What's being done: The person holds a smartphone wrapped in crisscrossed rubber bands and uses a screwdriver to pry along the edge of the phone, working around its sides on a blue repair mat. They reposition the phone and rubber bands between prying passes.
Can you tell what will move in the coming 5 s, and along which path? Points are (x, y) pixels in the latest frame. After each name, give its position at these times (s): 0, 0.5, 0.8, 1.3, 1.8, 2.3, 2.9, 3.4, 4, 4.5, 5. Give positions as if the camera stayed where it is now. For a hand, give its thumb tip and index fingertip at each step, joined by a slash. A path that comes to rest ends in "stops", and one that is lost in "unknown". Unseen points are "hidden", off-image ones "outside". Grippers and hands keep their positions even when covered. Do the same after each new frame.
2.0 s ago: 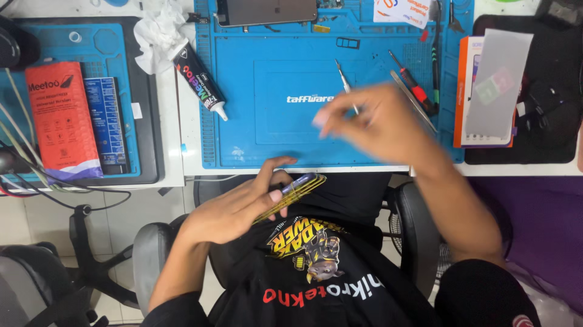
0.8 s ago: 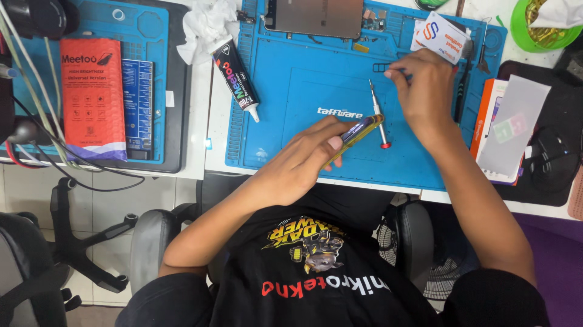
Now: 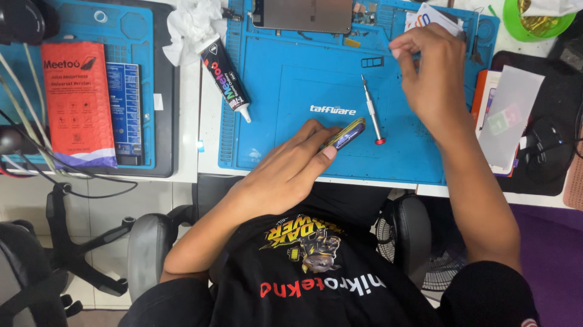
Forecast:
smartphone wrapped in rubber bands: (338, 143) (333, 143) (334, 136) (337, 135) (351, 134) (347, 142) (355, 137) (340, 162) (339, 173) (340, 168) (351, 162)
small black SIM tray: (373, 62) (370, 58) (372, 66) (369, 75) hidden hidden hidden hidden hidden hidden hidden
left hand: (327, 149)/(335, 131) (324, 146)/(335, 133) (326, 139)/(334, 131) (329, 139)/(334, 136) (344, 139)/(355, 116) (351, 143)/(352, 120) (349, 141)/(353, 132) (337, 149)/(353, 143) (348, 138)/(351, 188) (331, 142)/(357, 161) (337, 163)/(356, 169)
right hand: (401, 52)/(395, 48) (381, 64)/(375, 55) (383, 73)/(382, 68) (378, 77)/(375, 72) (408, 103)/(403, 97) (391, 122)/(370, 119) (376, 151)/(355, 137) (374, 149)/(348, 134) (380, 143)/(367, 127) (381, 141)/(373, 135) (395, 163)/(373, 150)

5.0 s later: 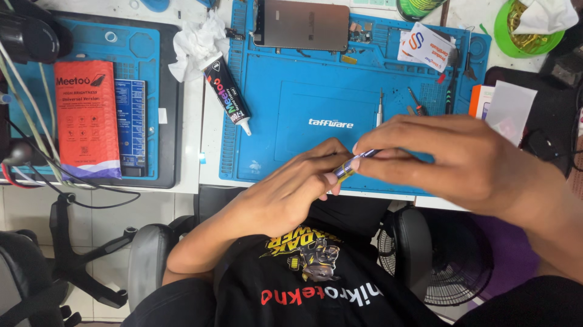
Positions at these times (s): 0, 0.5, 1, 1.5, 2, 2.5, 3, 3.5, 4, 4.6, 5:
smartphone wrapped in rubber bands: (343, 173) (303, 184) (251, 157) (272, 151) (277, 148) (282, 147) (280, 146) (287, 150) (294, 154) (296, 153) (295, 140)
silver screwdriver with red cap: (380, 116) (380, 116) (380, 116) (366, 124) (333, 25) (351, 25) (363, 18) (396, 65) (410, 79) (416, 87) (420, 98)
left hand: (329, 174)/(349, 179) (296, 156)/(332, 174) (209, 132)/(267, 108) (233, 121)/(299, 117) (244, 118)/(301, 112) (249, 117)/(306, 112) (248, 118)/(303, 109) (239, 131)/(326, 129) (244, 137)/(334, 131) (245, 135)/(335, 131) (247, 117)/(311, 91)
right hand: (384, 174)/(362, 161) (352, 103)/(345, 97) (388, 83)/(389, 82) (388, 123)/(375, 113) (343, 43)/(369, 25) (337, 53)/(353, 41) (350, 52)/(366, 36) (379, 111)/(406, 78) (382, 116)/(418, 85) (381, 119)/(418, 94) (395, 127)/(432, 106)

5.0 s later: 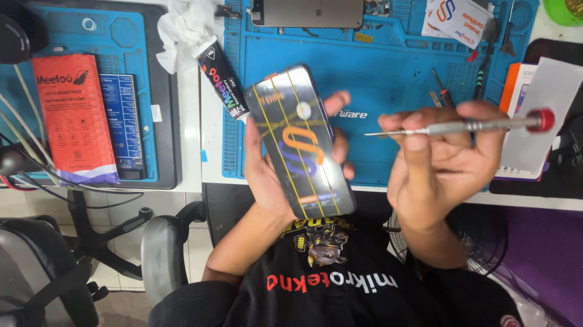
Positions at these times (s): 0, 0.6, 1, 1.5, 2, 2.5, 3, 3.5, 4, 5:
smartphone wrapped in rubber bands: (301, 143) (330, 104) (345, 111) (348, 114) (347, 116) (338, 116) (314, 115) (312, 113) (326, 119) (333, 121)
silver screwdriver with red cap: (460, 126) (462, 197) (467, 183) (470, 183) (472, 196) (467, 247) (465, 235) (447, 240) (466, 246) (464, 260)
left hand: (246, 117)/(318, 86) (286, 83)/(348, 58) (301, 92)/(363, 69) (302, 96)/(368, 76) (304, 100)/(366, 79) (287, 93)/(356, 70) (241, 112)/(295, 64) (235, 110)/(298, 59) (263, 102)/(345, 66) (279, 100)/(350, 68)
right hand: (417, 130)/(464, 105) (412, 181)/(482, 175) (419, 175)/(490, 160) (418, 177)/(498, 157) (419, 180)/(507, 170) (423, 197)/(498, 223) (440, 210)/(560, 294) (464, 272)/outside (499, 290)/outside (467, 244)/(517, 324)

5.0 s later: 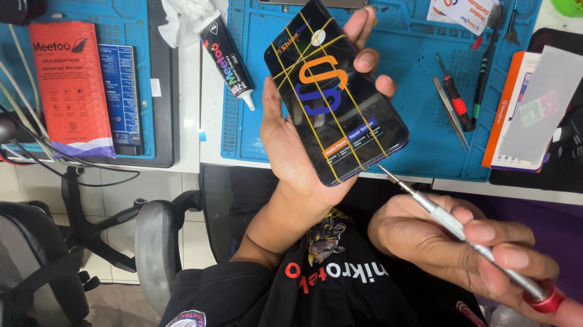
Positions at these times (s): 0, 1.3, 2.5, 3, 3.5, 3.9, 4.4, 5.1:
smartphone wrapped in rubber bands: (334, 91) (318, 89) (311, 83) (307, 84) (307, 83) (311, 84) stops
silver screwdriver with red cap: (464, 233) (465, 232) (451, 223) (457, 205) (452, 216) (450, 224) (444, 222) (448, 220)
left hand: (280, 68)/(353, 34) (244, 80)/(326, 28) (235, 80)/(293, 24) (234, 85)/(297, 24) (235, 83)/(298, 25) (239, 78)/(299, 26) (238, 81)/(299, 27) (241, 76)/(300, 26)
right hand: (467, 220)/(517, 294) (464, 225)/(525, 283) (470, 248)/outside (486, 236)/(579, 262) (491, 256)/(574, 294) (478, 242)/(565, 311) (475, 246)/(553, 304) (488, 258)/(567, 298)

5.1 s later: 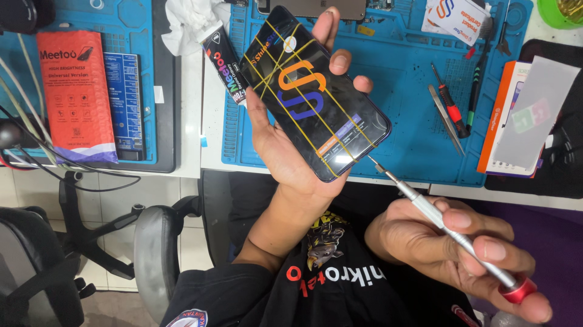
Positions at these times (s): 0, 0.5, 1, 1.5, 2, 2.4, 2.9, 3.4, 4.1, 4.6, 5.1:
smartphone wrapped in rubber bands: (313, 93) (312, 90) (306, 89) (307, 91) (308, 92) (317, 93) (322, 96) (321, 94) (318, 92) (324, 95) (342, 123)
silver screwdriver with red cap: (444, 224) (441, 225) (435, 217) (428, 212) (433, 212) (458, 215) (447, 224) (444, 221) (437, 213) (547, 199) (440, 154)
left hand: (243, 85)/(300, 38) (243, 86)/(300, 34) (236, 85)/(295, 33) (235, 85)/(299, 34) (239, 88)/(303, 38) (249, 86)/(309, 38) (254, 87)/(338, 41) (251, 86)/(316, 39) (248, 86)/(331, 38) (266, 75)/(327, 36) (298, 91)/(369, 74)
right hand: (482, 262)/(557, 300) (474, 261)/(549, 302) (474, 268)/(565, 312) (458, 263)/(538, 291) (468, 253)/(542, 287) (481, 221)/(571, 286) (488, 271)/(564, 299) (468, 231)/(533, 320) (467, 262)/(549, 280) (528, 208)/outside (364, 171)/(379, 150)

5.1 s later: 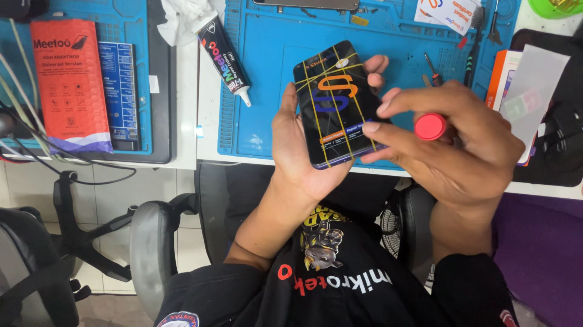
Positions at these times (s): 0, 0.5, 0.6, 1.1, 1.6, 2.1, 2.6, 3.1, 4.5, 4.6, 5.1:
smartphone wrapped in rubber bands: (335, 104) (357, 124) (358, 124) (355, 119) (368, 117) (361, 114) (366, 111) stops
silver screwdriver with red cap: (432, 128) (451, 126) (450, 122) (437, 123) (437, 124) (439, 121) (454, 113) (483, 173) (489, 158) (489, 156) (489, 163)
left hand: (292, 77)/(361, 57) (320, 137)/(339, 135) (317, 150)/(320, 147) (320, 131)/(291, 109) (364, 132)/(356, 114) (375, 154)/(367, 133) (376, 158)/(368, 136) (375, 156)/(368, 134) (373, 158)/(368, 138) stops
right hand: (358, 151)/(372, 126) (386, 137)/(397, 122) (384, 140)/(397, 123) (371, 144)/(390, 117) (373, 148)/(393, 121) (376, 141)/(394, 118) (404, 155)/(415, 118) (483, 183)/(510, 159) (479, 164)/(491, 141) (488, 163)/(515, 136) (476, 171)/(525, 143)

